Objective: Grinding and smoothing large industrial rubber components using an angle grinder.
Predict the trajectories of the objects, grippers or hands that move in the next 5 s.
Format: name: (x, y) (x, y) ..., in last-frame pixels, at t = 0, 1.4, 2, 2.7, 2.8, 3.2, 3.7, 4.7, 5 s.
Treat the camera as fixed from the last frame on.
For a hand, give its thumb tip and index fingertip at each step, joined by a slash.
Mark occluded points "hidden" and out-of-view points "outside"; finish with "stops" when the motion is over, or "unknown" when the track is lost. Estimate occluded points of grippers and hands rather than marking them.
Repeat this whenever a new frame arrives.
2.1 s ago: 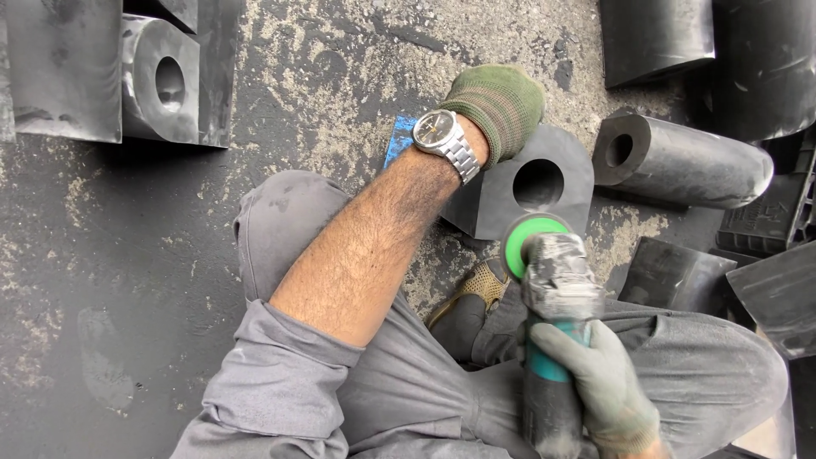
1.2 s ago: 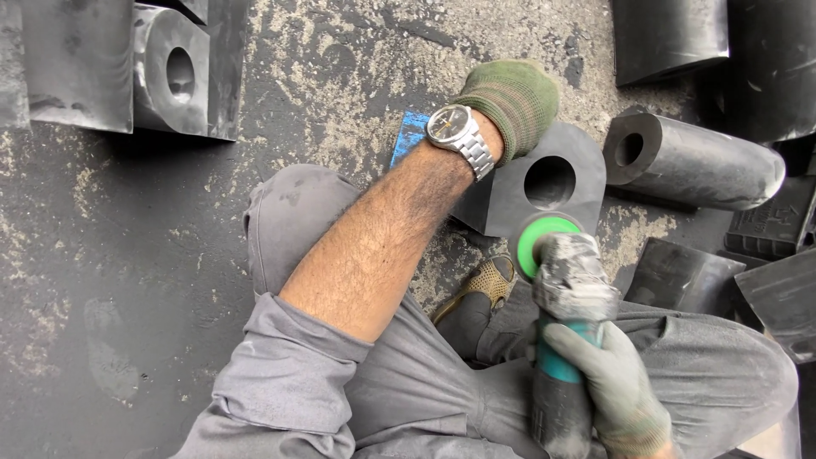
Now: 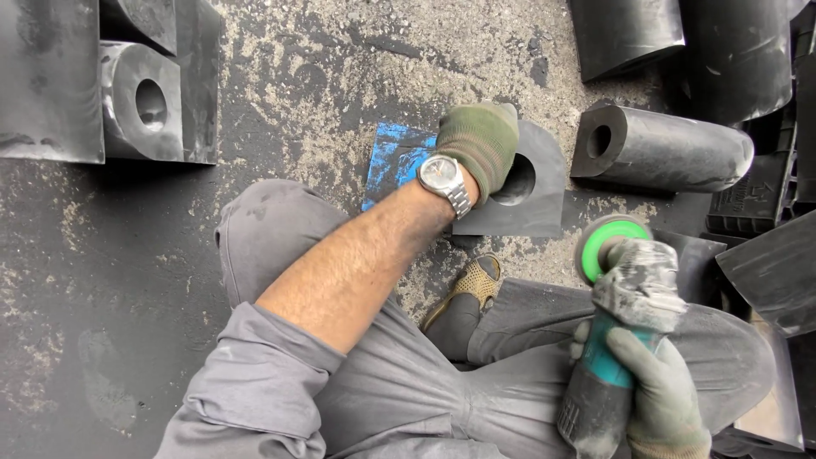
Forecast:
teal angle grinder with green disc: (622, 334) (520, 353) (535, 334) (528, 322) (501, 333) (539, 346) (563, 326) (568, 287) (527, 334)
black D-shaped rubber block with hole: (507, 182) (484, 198) (482, 194) (486, 195) (486, 194) (489, 193) (490, 192) (482, 193) (479, 194)
left hand: (498, 176)/(481, 135) (488, 168)/(513, 148) (466, 154)/(465, 126) (474, 123)/(476, 110) (474, 125)/(476, 111) (492, 118)/(501, 97) (489, 112)/(500, 88) (467, 130)/(469, 116) (470, 130)/(469, 117)
right hand: (617, 332)/(595, 316) (494, 368)/(495, 344) (515, 341)/(511, 328) (509, 328)/(506, 313) (480, 342)/(481, 319) (520, 359)/(515, 342) (549, 330)/(536, 327) (556, 287)/(542, 282) (509, 351)/(502, 331)

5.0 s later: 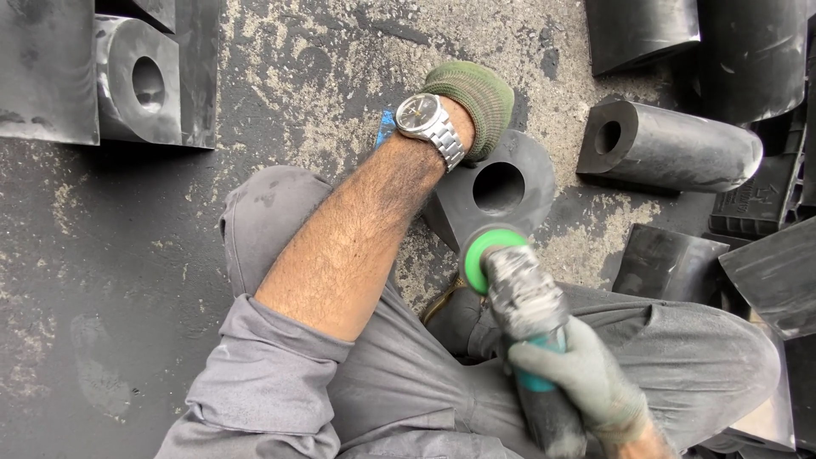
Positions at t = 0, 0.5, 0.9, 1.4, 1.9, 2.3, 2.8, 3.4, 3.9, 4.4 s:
teal angle grinder with green disc: (535, 337) (543, 338) (546, 344) (575, 340) (553, 357) (530, 350) (516, 348) (527, 336) (534, 328) (544, 338)
left hand: (483, 125)/(482, 111) (482, 119)/(484, 107) (472, 138)/(475, 113) (491, 166)/(480, 137) (504, 165)/(524, 154) (515, 165)/(541, 168) (481, 169)/(466, 120) (479, 164)/(470, 119) (477, 152)/(473, 116) (475, 152)/(468, 116)
right hand: (517, 353)/(510, 332) (525, 352)/(516, 333) (529, 356)/(521, 339) (565, 346)/(545, 338) (536, 369)/(526, 354) (510, 362)/(503, 348) (498, 363)/(493, 342) (510, 349)/(503, 326) (517, 342)/(510, 324) (527, 351)/(517, 334)

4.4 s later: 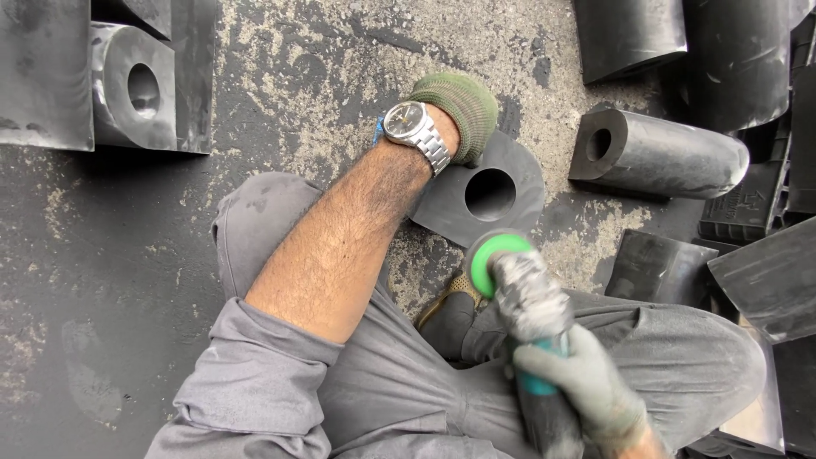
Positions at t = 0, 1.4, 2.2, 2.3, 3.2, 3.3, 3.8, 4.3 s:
left hand: (469, 159)/(462, 124) (476, 172)/(465, 131) (497, 177)/(563, 136) (495, 179)/(560, 137) (488, 128)/(492, 125) stops
right hand: (522, 355)/(512, 338) (535, 341)/(524, 323) (525, 348)/(515, 340) (533, 348)/(521, 340) (533, 336)/(531, 323) (516, 339)/(515, 325) (532, 340)/(531, 324) (508, 342)/(507, 321)

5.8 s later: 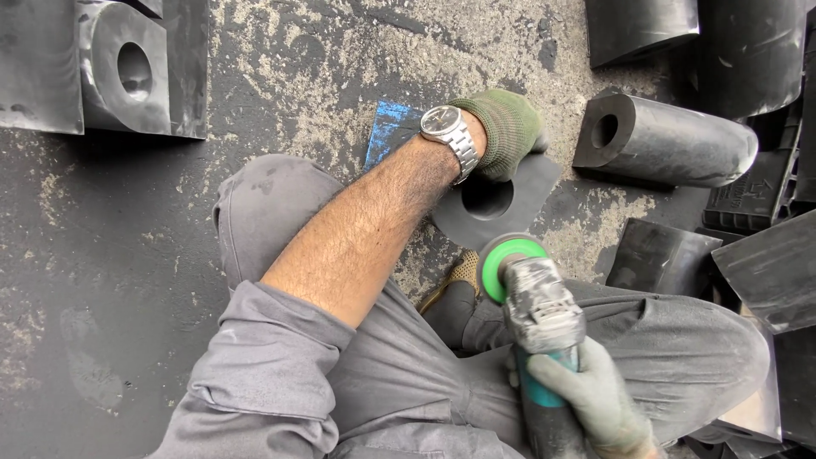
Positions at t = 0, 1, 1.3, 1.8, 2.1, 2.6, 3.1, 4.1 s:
teal angle grinder with green disc: (547, 352) (552, 328) (523, 346) (529, 338) (559, 334) (549, 329) (528, 311) (538, 324)
left hand: (499, 168)/(521, 152) (467, 152)/(469, 113) (470, 131)/(472, 105) (480, 108)/(487, 96) (480, 121)/(480, 102) (478, 112)/(481, 99) (484, 107)/(487, 97) (485, 113)/(489, 105)
right hand: (535, 360)/(522, 341) (543, 333)/(527, 315) (508, 360)/(501, 339) (513, 353)/(505, 333) (543, 339)/(530, 331) (532, 336)/(524, 322) (512, 319)/(508, 303) (524, 334)/(513, 316)

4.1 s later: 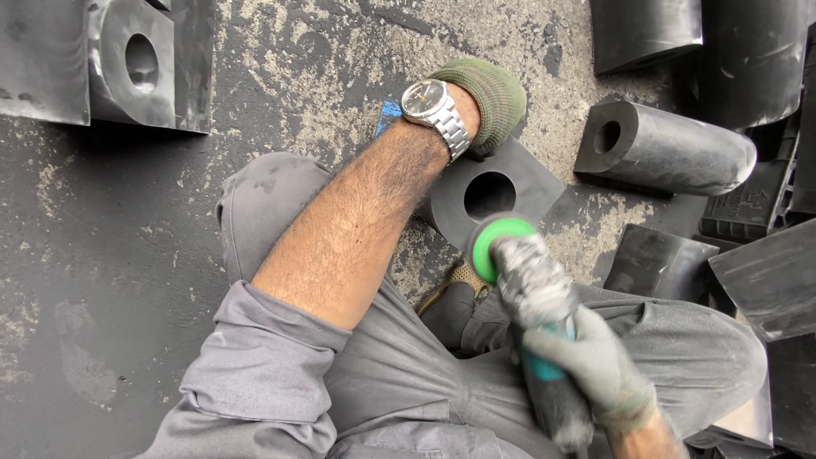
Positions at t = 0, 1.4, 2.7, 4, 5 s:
teal angle grinder with green disc: (543, 328) (565, 307) (670, 301) (590, 287) (372, 192)
black D-shaped rubber block with hole: (491, 194) (481, 188) (494, 167) (452, 163) (471, 188)
left hand: (491, 116)/(495, 108) (479, 106)/(482, 101) (531, 220)/(483, 200) (385, 147)/(374, 146) (343, 201)/(357, 204)
right hand: (529, 337)/(518, 319) (564, 305)/(539, 294) (698, 292)/(656, 267) (607, 268)/(578, 255) (352, 186)/(358, 184)

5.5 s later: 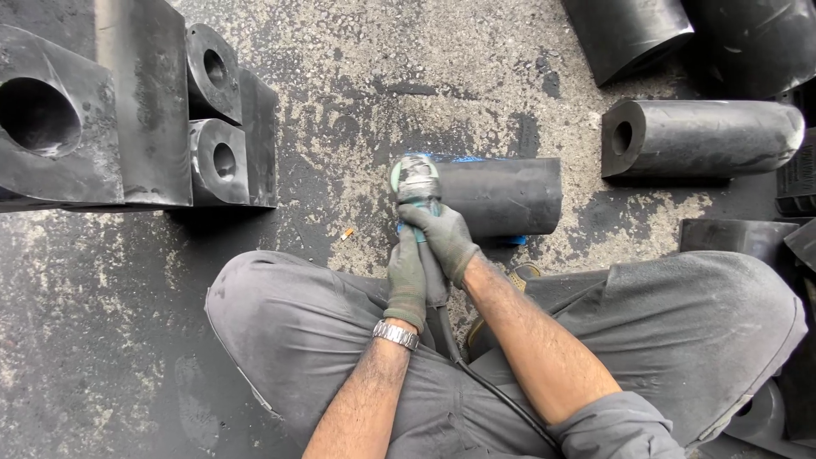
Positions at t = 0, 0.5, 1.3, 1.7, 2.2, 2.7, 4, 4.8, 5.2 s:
teal angle grinder with green disc: (422, 219) (438, 216) (533, 213) (504, 216) (647, 236) (802, 323) (782, 367) (703, 335) (621, 298)
left hand: (401, 226)/(418, 239) (434, 222)/(428, 227) (523, 215)/(509, 233) (494, 221)/(489, 242) (645, 264)/(608, 242) (685, 458)/(718, 324) outside/(712, 364) (661, 427)/(686, 395) (337, 174)/(342, 162)
right hand: (405, 213)/(408, 216) (423, 205)/(424, 209) (523, 199)/(517, 207) (495, 206)/(490, 213) (669, 209)/(634, 215) outside/(771, 267) (809, 371)/(739, 341) (686, 337)/(671, 318) (590, 300)/(624, 306)

